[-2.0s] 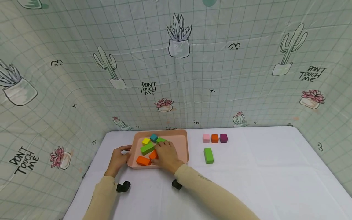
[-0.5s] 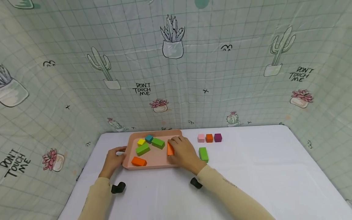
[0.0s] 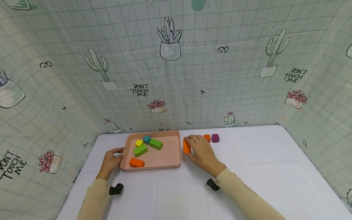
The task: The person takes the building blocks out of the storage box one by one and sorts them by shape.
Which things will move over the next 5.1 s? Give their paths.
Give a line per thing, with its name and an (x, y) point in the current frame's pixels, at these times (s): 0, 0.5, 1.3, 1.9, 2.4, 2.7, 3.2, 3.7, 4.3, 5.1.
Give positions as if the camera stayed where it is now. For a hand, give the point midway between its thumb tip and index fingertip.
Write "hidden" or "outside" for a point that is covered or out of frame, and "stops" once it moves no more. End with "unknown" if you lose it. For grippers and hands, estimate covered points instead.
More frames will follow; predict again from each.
orange rectangular block: (186, 147) (206, 145) (211, 154) (209, 155) (209, 155) (209, 156) (207, 152) stops
right hand: (187, 145) (207, 145) (212, 152) (209, 153) (209, 153) (209, 153) (203, 151) (181, 148) (165, 143) (158, 142)

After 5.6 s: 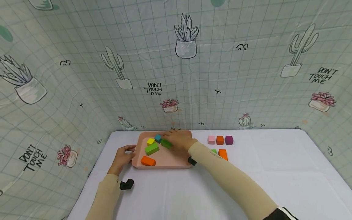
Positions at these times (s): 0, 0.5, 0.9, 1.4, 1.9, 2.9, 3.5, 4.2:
green rectangular block: (166, 144) (167, 145) (169, 147) (175, 145) (193, 143) (237, 151) (235, 157) (233, 157)
right hand: (167, 143) (168, 141) (170, 146) (175, 145) (192, 142) (236, 150) (233, 155) (231, 156)

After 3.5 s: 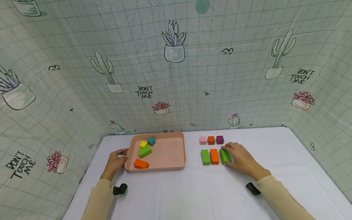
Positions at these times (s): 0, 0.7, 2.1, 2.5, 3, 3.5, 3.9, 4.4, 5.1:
right hand: (223, 154) (222, 155) (220, 151) (210, 149) (191, 153) (174, 154) (166, 156) (157, 157) (149, 160)

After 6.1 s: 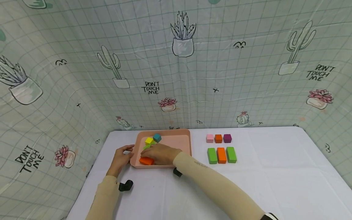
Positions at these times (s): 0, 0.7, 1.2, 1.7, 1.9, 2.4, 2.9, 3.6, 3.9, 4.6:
orange rectangular block: (146, 161) (149, 161) (156, 157) (173, 145) (181, 141) (206, 139) (229, 142) (243, 154) stops
right hand: (148, 160) (150, 159) (156, 155) (172, 144) (181, 141) (206, 139) (229, 142) (242, 152) (241, 154) (239, 153)

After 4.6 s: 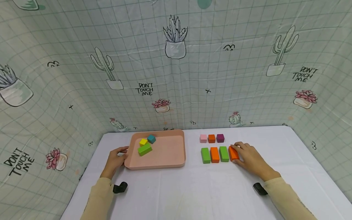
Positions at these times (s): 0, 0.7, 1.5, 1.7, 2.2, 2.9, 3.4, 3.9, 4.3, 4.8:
right hand: (232, 153) (222, 149) (192, 150) (186, 150) (168, 149) (153, 146) (149, 143) (148, 145) (149, 146) (146, 146)

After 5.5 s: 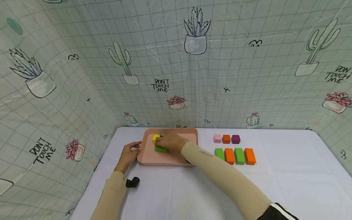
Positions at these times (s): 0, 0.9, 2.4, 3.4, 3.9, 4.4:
green rectangular block: (161, 149) (173, 142) (247, 142) (262, 155) stops
right hand: (161, 145) (173, 140) (247, 143) (262, 155) (259, 156) (259, 156)

